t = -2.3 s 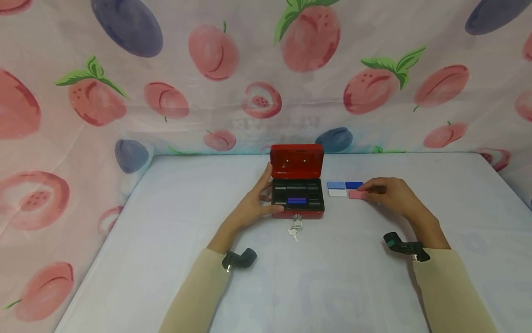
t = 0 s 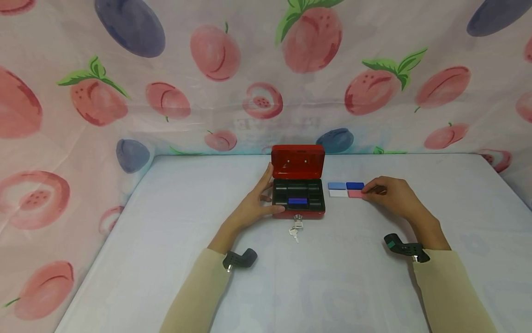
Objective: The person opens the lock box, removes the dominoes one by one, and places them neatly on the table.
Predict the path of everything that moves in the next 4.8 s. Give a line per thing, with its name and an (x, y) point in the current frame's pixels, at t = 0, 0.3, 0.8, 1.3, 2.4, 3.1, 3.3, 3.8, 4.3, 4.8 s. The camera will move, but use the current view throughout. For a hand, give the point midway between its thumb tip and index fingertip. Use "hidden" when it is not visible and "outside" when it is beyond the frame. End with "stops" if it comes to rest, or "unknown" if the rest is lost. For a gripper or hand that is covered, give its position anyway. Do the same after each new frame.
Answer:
right hand: (365, 194) (365, 194) (366, 189) (358, 182) (322, 189) (305, 203) stops

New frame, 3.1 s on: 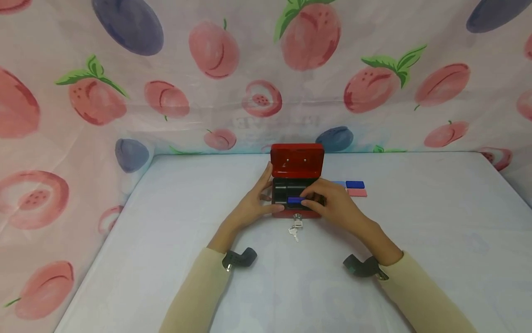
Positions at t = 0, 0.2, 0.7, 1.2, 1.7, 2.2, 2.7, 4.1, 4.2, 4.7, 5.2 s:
dark blue domino: (296, 200) (296, 200) (296, 200) (295, 200) (295, 199) (296, 199) (301, 194) (302, 195) (303, 195) (310, 186) (331, 187)
right hand: (304, 202) (303, 203) (303, 204) (302, 203) (302, 202) (304, 200) (309, 194) (309, 196) (308, 195) (317, 188) (339, 189)

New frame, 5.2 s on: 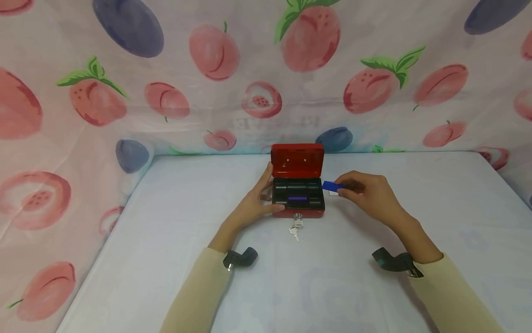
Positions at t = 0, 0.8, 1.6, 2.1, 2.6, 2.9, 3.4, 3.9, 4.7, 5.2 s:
dark blue domino: (331, 187) (341, 201) stops
right hand: (339, 189) (348, 201) stops

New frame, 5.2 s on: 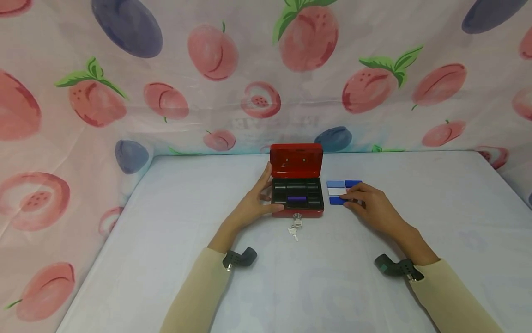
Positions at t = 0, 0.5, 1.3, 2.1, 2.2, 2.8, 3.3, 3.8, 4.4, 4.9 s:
right hand: (345, 202) (345, 202) (345, 202) (345, 201) (345, 200) (337, 194) (320, 193) (300, 199) stops

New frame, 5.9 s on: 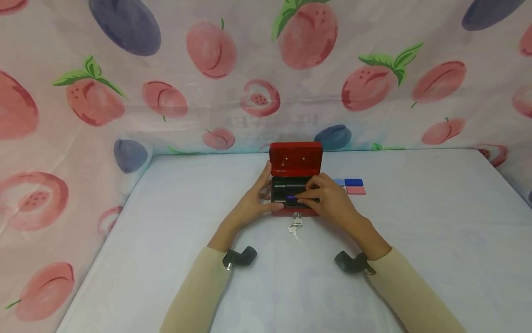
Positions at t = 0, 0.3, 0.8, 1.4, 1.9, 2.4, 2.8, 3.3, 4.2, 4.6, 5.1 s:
purple domino: (293, 198) (294, 198) (295, 199) (294, 199) (300, 190) (301, 191) (301, 191) (306, 185) (350, 188) (357, 193) (359, 199)
right hand: (299, 201) (299, 201) (300, 201) (300, 200) (307, 191) (307, 191) (306, 192) (312, 186) (357, 188) (364, 193) (366, 197)

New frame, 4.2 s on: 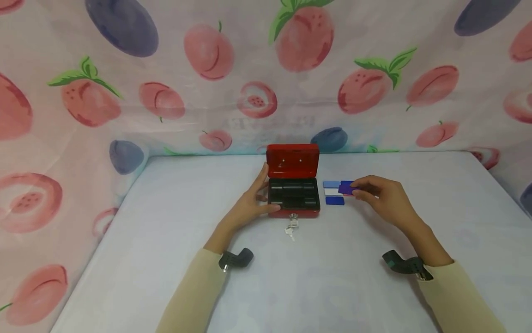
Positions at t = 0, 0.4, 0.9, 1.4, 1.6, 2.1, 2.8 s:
purple domino: (347, 190) (353, 195) (355, 201) stops
right hand: (353, 190) (360, 195) (362, 199) stops

